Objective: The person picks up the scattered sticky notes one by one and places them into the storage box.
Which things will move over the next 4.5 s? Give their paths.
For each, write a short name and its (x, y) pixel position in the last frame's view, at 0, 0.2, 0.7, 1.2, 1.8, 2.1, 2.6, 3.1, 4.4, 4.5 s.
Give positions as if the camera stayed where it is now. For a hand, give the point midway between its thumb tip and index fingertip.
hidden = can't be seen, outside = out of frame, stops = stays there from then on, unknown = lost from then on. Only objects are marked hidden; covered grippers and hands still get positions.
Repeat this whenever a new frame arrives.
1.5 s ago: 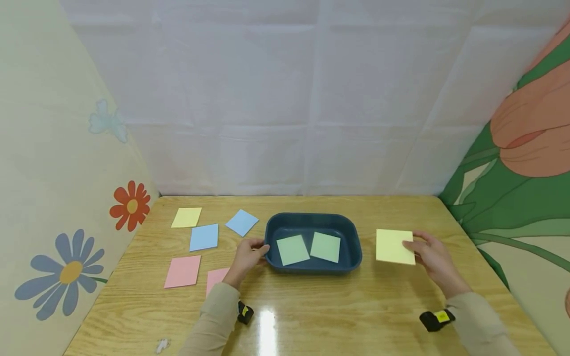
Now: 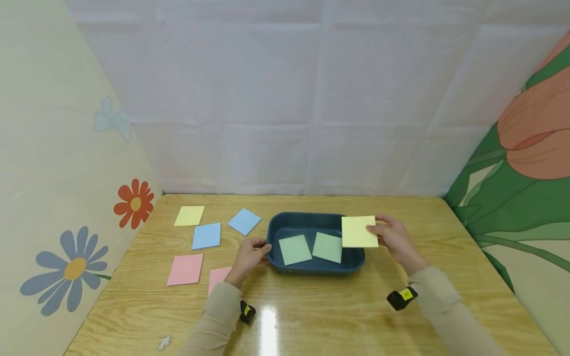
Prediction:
yellow sticky note pad: (360, 231) (355, 231) (345, 231) (338, 230) (325, 234) (321, 237) (315, 239) (314, 242) stops
right hand: (373, 222) (369, 222) (359, 222) (351, 222) (340, 226) (334, 228) (327, 230) (327, 233) (337, 232) (338, 232)

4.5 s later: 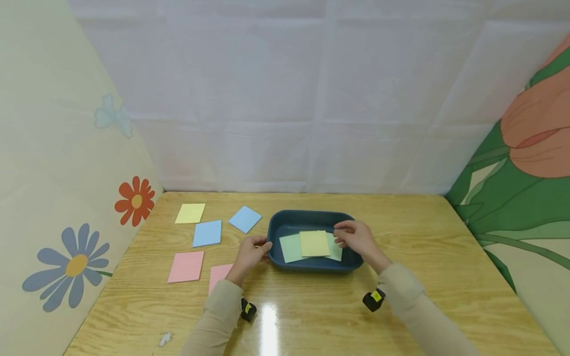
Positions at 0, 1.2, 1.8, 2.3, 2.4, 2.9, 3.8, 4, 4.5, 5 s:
left hand: (273, 244) (273, 244) (273, 243) (272, 243) (271, 242) (262, 240) (250, 243) (250, 243) (245, 241) (233, 238)
right hand: (338, 231) (359, 237) (365, 239) (370, 243) (370, 243) (373, 245) (367, 239) (364, 238) (359, 243) (360, 245)

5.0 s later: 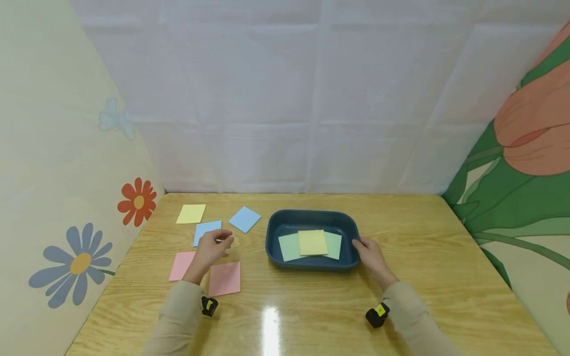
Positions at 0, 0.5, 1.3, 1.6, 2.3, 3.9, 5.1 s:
pink sticky note pad: (224, 279) (224, 279) (224, 279) (224, 279) (225, 278) (225, 274) (227, 250)
left hand: (233, 237) (231, 249) (229, 266) (228, 270) (227, 274) (226, 266) (219, 243)

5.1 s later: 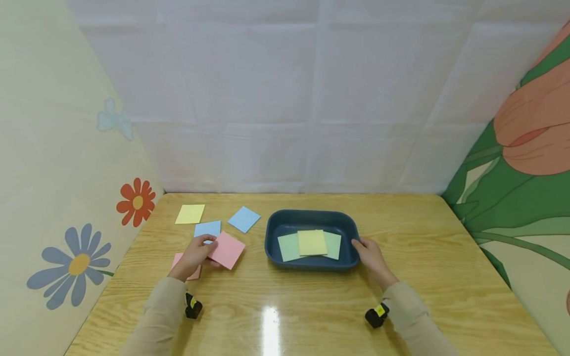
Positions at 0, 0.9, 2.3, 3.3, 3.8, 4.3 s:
pink sticky note pad: (226, 250) (227, 237) (247, 227) (272, 228) (283, 229) (291, 231)
left hand: (218, 243) (214, 232) (236, 222) (264, 221) (275, 222) (282, 226)

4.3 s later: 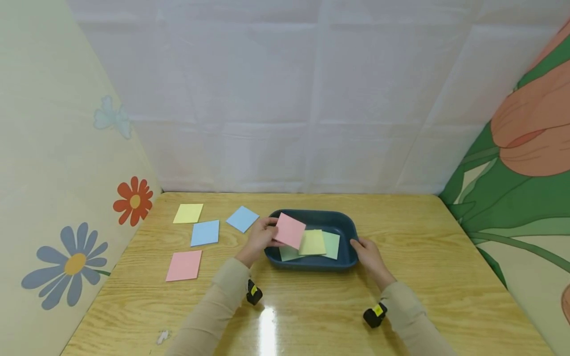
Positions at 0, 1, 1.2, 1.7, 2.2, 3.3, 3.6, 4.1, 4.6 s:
pink sticky note pad: (289, 230) (294, 237) (295, 241) stops
left hand: (281, 226) (290, 229) (293, 232) (287, 228) (276, 225) (239, 235) (236, 239) (231, 246) (221, 252)

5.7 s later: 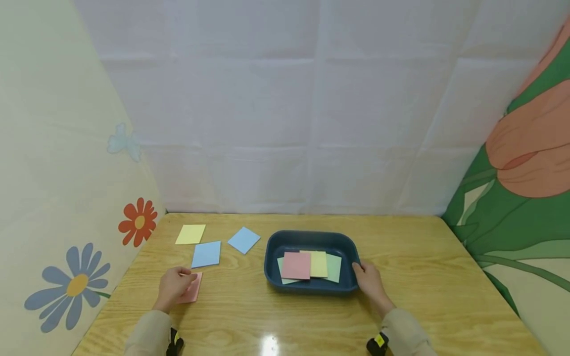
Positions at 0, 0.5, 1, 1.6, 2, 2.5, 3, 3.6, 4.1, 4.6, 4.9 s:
pink sticky note pad: (186, 289) (186, 289) (186, 289) (186, 289) (184, 287) (184, 287) (185, 285) (189, 284) (193, 281) (200, 276) (204, 274)
left hand: (192, 279) (186, 279) (184, 280) (181, 281) (181, 282) (181, 281) (181, 278) (177, 276) (182, 273) (188, 269) (193, 266)

